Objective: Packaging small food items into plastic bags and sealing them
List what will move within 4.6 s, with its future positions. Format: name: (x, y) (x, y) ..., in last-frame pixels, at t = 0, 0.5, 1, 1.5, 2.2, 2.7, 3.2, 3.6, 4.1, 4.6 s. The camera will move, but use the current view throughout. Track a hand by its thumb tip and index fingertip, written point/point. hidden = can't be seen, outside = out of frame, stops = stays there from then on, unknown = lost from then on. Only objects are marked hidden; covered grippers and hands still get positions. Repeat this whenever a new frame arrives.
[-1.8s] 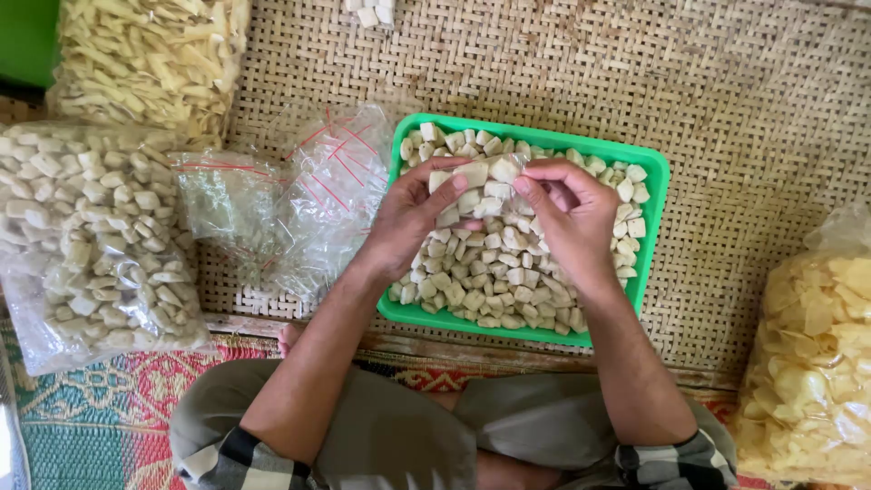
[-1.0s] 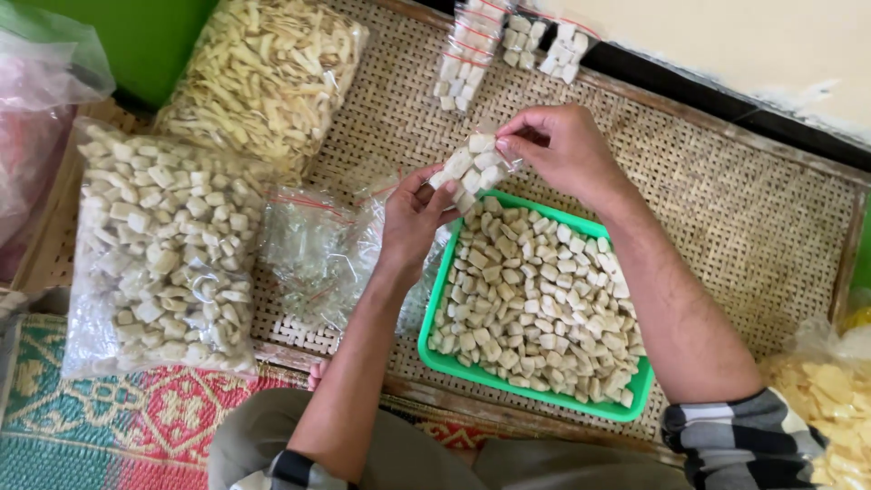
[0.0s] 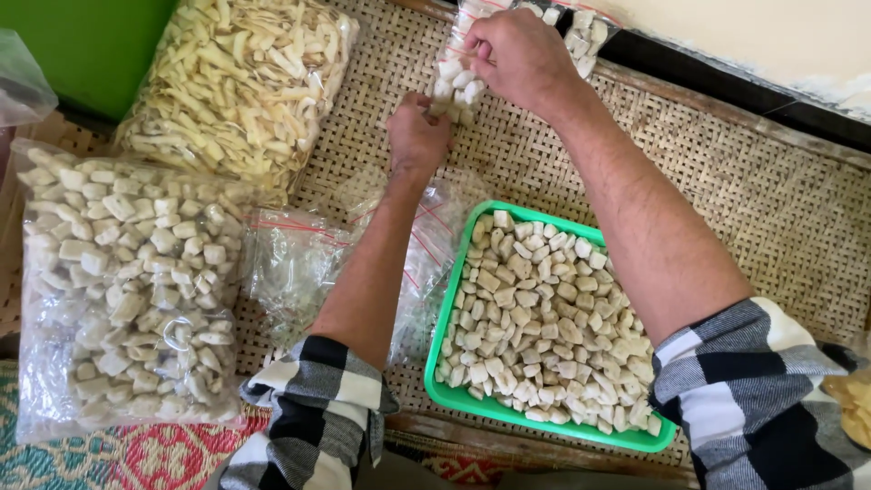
small clear zip bag with red seal: hidden hidden hidden hidden (601, 362) (616, 352) (602, 343) (593, 338) (587, 336) (582, 343)
left hand: (446, 117)/(434, 106) (430, 180)/(425, 155) (437, 225)/(454, 202) (434, 197)/(434, 201) (606, 366)/(608, 354) (583, 336)/(590, 340) (571, 331)/(575, 328) (552, 334)/(563, 312) (553, 334)/(562, 322) (573, 338)/(594, 320)
right hand: (467, 64)/(465, 53) (559, 232)/(563, 210) (576, 345)/(577, 339) (575, 352)/(574, 347) (624, 366)/(632, 322) (637, 347)/(646, 302) (630, 340)/(640, 298) (618, 342)/(632, 300) (607, 334)/(636, 299) (591, 360)/(606, 337)

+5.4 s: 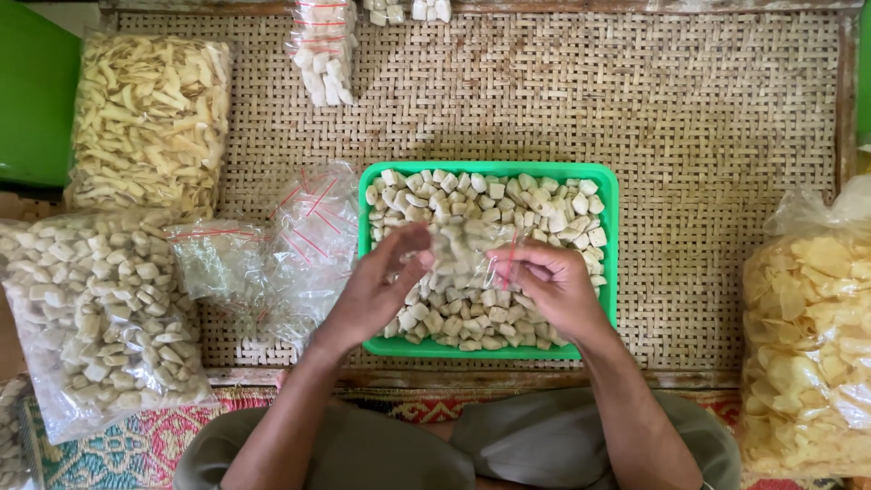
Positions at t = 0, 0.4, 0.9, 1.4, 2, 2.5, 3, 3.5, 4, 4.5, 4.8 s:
small clear zip bag with red seal: (465, 253) (464, 250) (462, 258) (454, 285) (424, 267) (423, 268) (423, 270) (444, 283) (439, 262) (462, 250) (465, 259)
white snack cube: hidden hidden hidden hidden hidden hidden hidden (486, 294) (468, 284) (458, 268) (437, 256)
left hand: (431, 260)/(428, 233) (439, 267)/(454, 255) (447, 292)/(411, 194) (474, 290)/(458, 268) (453, 268)/(426, 252) (453, 269)/(426, 255) (457, 272)/(429, 253) (458, 271)/(450, 227) (464, 278)/(415, 200) (447, 258)/(463, 252) (454, 274)/(465, 255)
right hand: (499, 269)/(487, 256) (492, 274)/(480, 260) (486, 279)/(475, 267) (455, 299)/(450, 286) (529, 222)/(530, 203) (487, 273)/(485, 247) (495, 266)/(495, 256) (454, 287)/(453, 282) (476, 293)/(460, 281) (494, 275)/(476, 260) (484, 283)/(456, 270)

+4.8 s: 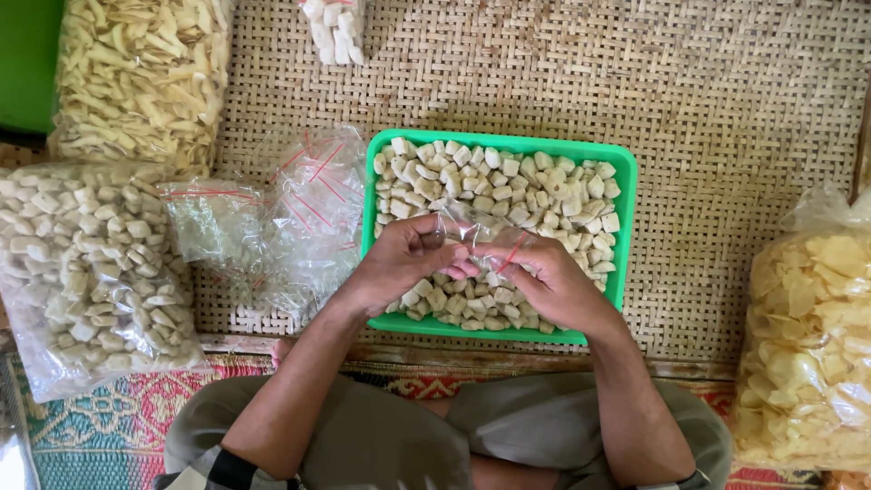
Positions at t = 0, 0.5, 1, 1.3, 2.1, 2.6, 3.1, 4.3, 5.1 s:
small clear zip bag with red seal: (479, 237) (442, 203) (442, 200) (443, 200) (468, 224) (472, 238) (477, 248) (461, 243) (459, 240)
white snack cube: (449, 232) (415, 211) (413, 211) (414, 211) (437, 230) (445, 242) hidden (433, 256) (433, 254)
white snack cube: hidden hidden hidden hidden (513, 228) (505, 245) (498, 257) (466, 233) (451, 240)
left hand: (467, 252)/(478, 233) (433, 220)/(429, 196) (432, 218)/(427, 196) (433, 217)/(430, 194) (455, 241)/(458, 219) (464, 260)/(474, 236) (472, 247)/(474, 230) (459, 222)/(473, 238) (455, 223)/(472, 228)
right hand: (497, 263)/(469, 248) (547, 261)/(542, 239) (513, 257)/(508, 238) (516, 257)/(514, 241) (535, 237)/(515, 236) (528, 251)/(515, 254) (516, 251)/(503, 259) (487, 252)/(480, 228) (485, 243)/(464, 234)

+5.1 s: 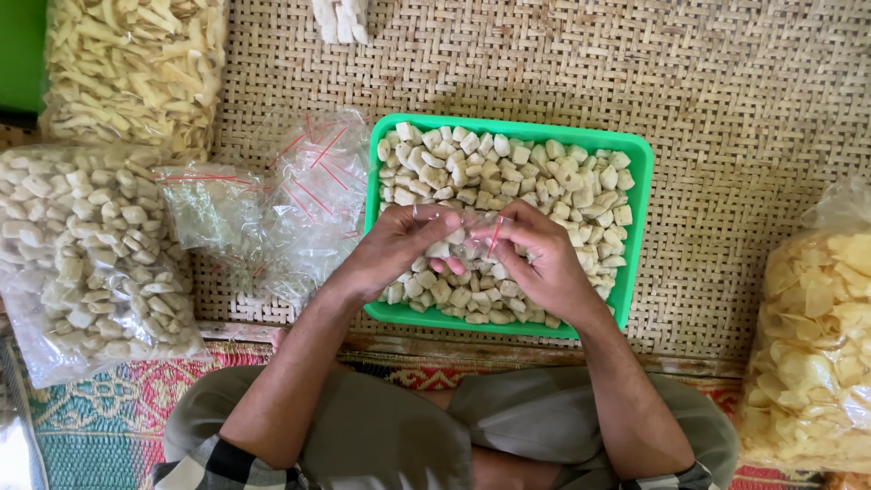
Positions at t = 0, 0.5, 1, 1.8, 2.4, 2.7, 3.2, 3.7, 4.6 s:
small clear zip bag with red seal: (464, 235) (465, 244) (465, 236) (466, 229) (477, 239) (475, 244) (468, 252) (475, 239) (408, 167)
white snack cube: (437, 249) (432, 260) (435, 251) (442, 253) (447, 255) (445, 261) (438, 269) (439, 253) (381, 201)
white snack cube: (456, 235) (451, 251) (453, 245) (457, 225) (459, 230) (459, 244) (449, 261) (457, 242) (383, 178)
left hand: (461, 217)/(478, 222) (464, 224)/(481, 233) (456, 224)/(473, 226) (463, 245)/(474, 217) (456, 217)/(480, 214) (446, 218)/(473, 223) (454, 234)/(471, 243) (457, 226)/(475, 221) (357, 155)/(395, 162)
right hand: (491, 239)/(470, 229) (494, 248)/(459, 232) (490, 241)/(466, 231) (489, 243)/(473, 227) (501, 239)/(469, 225) (496, 240)/(463, 226) (486, 257)/(451, 244) (499, 248)/(469, 238) (471, 241)/(457, 226)

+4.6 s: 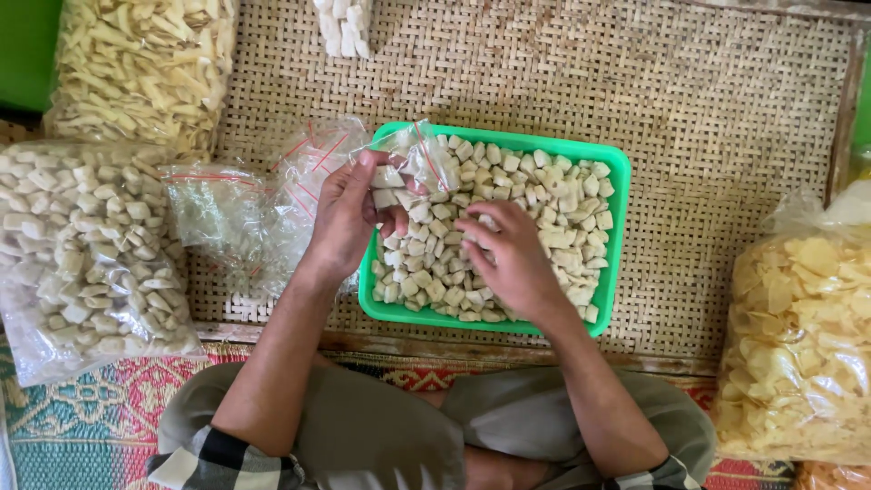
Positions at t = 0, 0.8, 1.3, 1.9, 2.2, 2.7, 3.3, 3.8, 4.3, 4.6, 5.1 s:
small clear zip bag with red seal: (411, 167) (399, 170) (399, 169) (437, 193) (469, 218) (469, 232) (467, 238) (409, 193) (383, 165) (371, 157) (403, 177)
white snack cube: (385, 199) (370, 198) (371, 197) (411, 216) hidden hidden hidden hidden hidden hidden hidden
white snack cube: (388, 177) (374, 174) (375, 175) (417, 199) (438, 210) (443, 227) (430, 231) hidden hidden hidden hidden
white snack cube: hidden hidden hidden (515, 205) (509, 222) (478, 221) (445, 219) (379, 181) (347, 160) (332, 151) (367, 168)
white snack cube: hidden hidden hidden hidden hidden hidden hidden hidden hidden (403, 198) (441, 207)
left hand: (365, 154)/(399, 163) (342, 143)/(386, 161) (342, 142)/(385, 159) (422, 178)/(437, 185) (454, 210)/(463, 210) (473, 236)/(476, 220) (467, 226)/(479, 223) (412, 181)/(414, 183) (379, 151)/(383, 157) (361, 138)/(371, 145) (400, 164)/(408, 166)
right hand: (467, 240)/(454, 225) (431, 236)/(429, 229) (388, 238)/(394, 237) (522, 214)/(530, 202) (517, 229)/(526, 219) (493, 231)/(498, 228) (482, 237)/(461, 230) (491, 235)/(475, 208) (451, 222)/(427, 206) (407, 214)/(405, 194) (441, 222)/(441, 211)

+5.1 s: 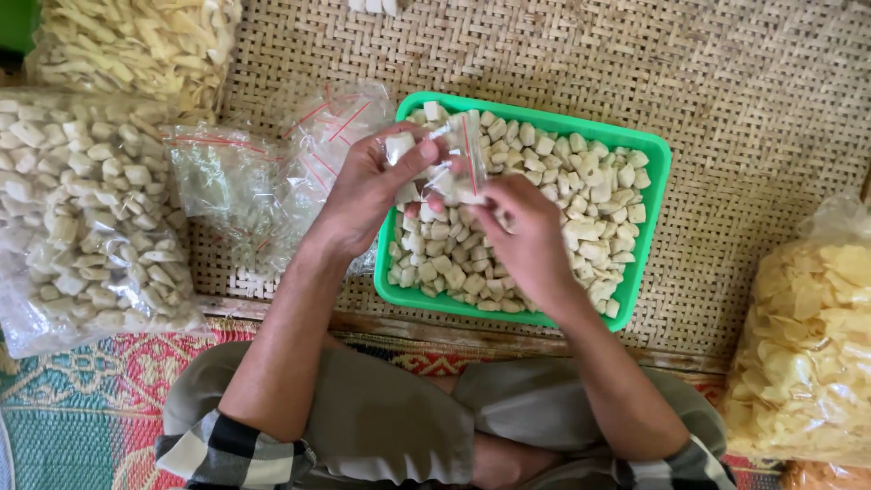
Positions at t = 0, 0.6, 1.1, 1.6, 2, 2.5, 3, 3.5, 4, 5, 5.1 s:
small clear zip bag with red seal: (438, 159) (503, 222) (500, 223) (500, 225) (498, 221) (492, 219) (489, 213) (457, 171) stops
white snack cube: (399, 147) (473, 203) (473, 207) (472, 210) (470, 202) (463, 197) (462, 195) (421, 163) stops
white snack cube: (471, 193) (549, 221) (524, 223) (510, 217) (499, 205) (493, 202) (488, 194) (450, 154) stops
left hand: (438, 146)/(444, 148) (504, 212)/(514, 205) (507, 231)/(512, 213) (511, 233)/(512, 216) (505, 223)/(512, 192) (489, 220)/(499, 198) (503, 204)/(514, 196) (464, 165)/(468, 156) (469, 164)/(476, 157) (459, 165)/(465, 161) (469, 165)/(474, 165)
right hand: (468, 209)/(471, 198) (555, 238)/(566, 207) (531, 235)/(538, 213) (524, 229)/(527, 229) (532, 227)/(520, 221) (518, 228)/(507, 214) (525, 226)/(511, 198) (452, 269)/(438, 258) (447, 269)/(445, 268) (444, 268)/(427, 256) (440, 268)/(426, 257)

